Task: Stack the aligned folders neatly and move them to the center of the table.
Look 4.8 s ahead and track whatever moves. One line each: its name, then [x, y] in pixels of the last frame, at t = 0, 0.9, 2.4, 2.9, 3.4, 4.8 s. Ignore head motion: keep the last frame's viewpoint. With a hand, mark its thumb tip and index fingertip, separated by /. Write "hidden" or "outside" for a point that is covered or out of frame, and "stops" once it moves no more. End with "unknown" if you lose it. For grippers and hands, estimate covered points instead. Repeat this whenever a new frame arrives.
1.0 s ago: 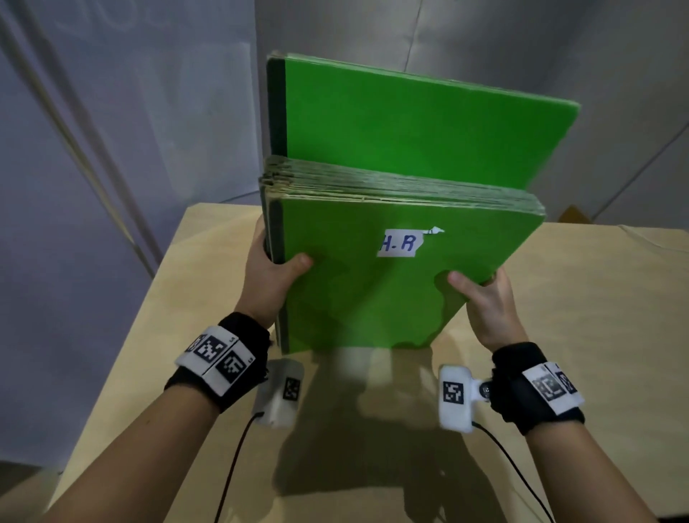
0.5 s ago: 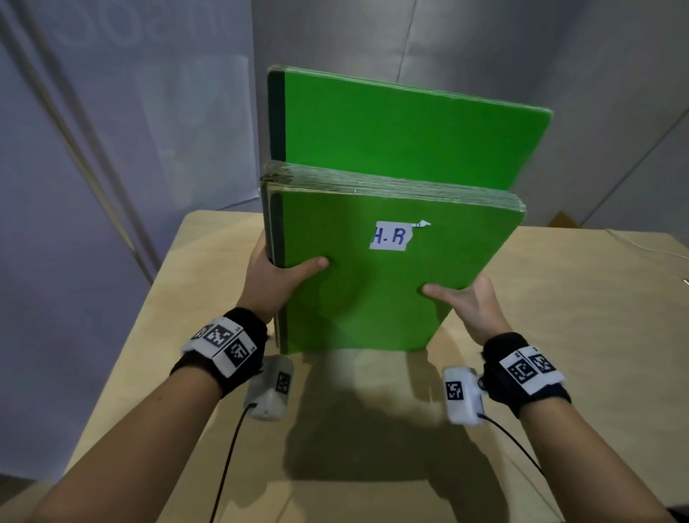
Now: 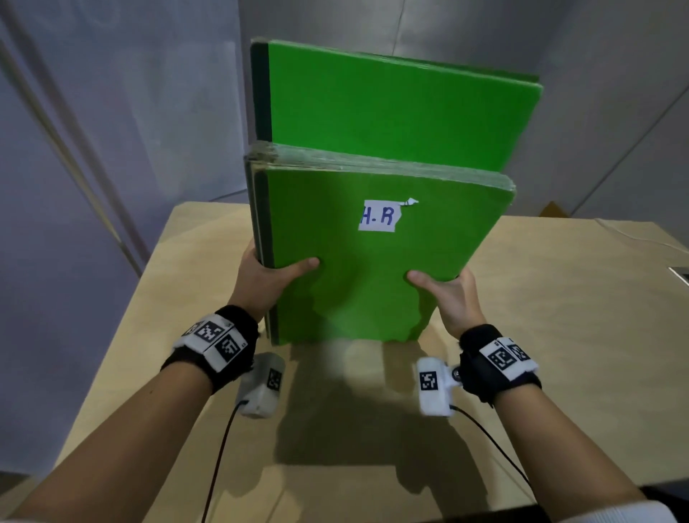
stack of green folders: [368, 226] [372, 232] [612, 285] [595, 272] [584, 274] [593, 274]
left hand: [315, 261]/[300, 235] [329, 255]/[312, 263] [576, 302]/[575, 299] [567, 286]/[567, 286] [561, 286]/[554, 290] [619, 318]/[523, 298]
right hand: [407, 279]/[421, 253] [406, 276]/[417, 269] [665, 300]/[633, 301] [634, 296]/[619, 296] [624, 301]/[616, 288] [658, 314]/[649, 313]

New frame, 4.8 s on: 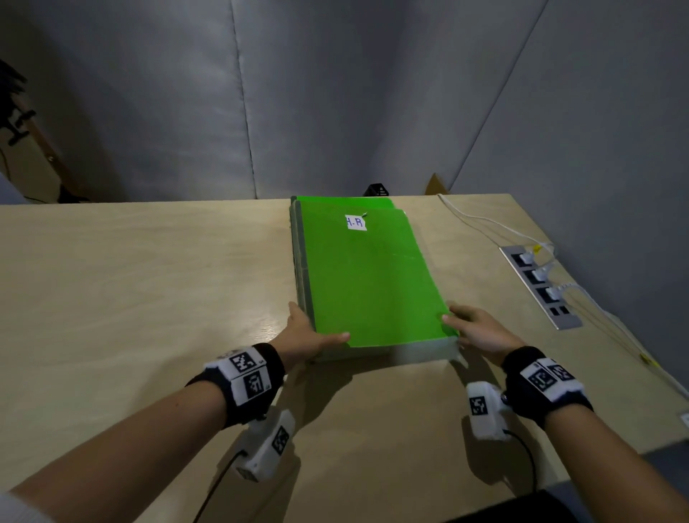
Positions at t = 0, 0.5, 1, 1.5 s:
left hand: [358, 331]/[294, 304] [358, 348]/[302, 303] [314, 353]/[312, 325] [326, 361]/[311, 334]
right hand: [435, 313]/[443, 309] [444, 319]/[439, 313] [445, 350]/[440, 329] [445, 351]/[445, 333]

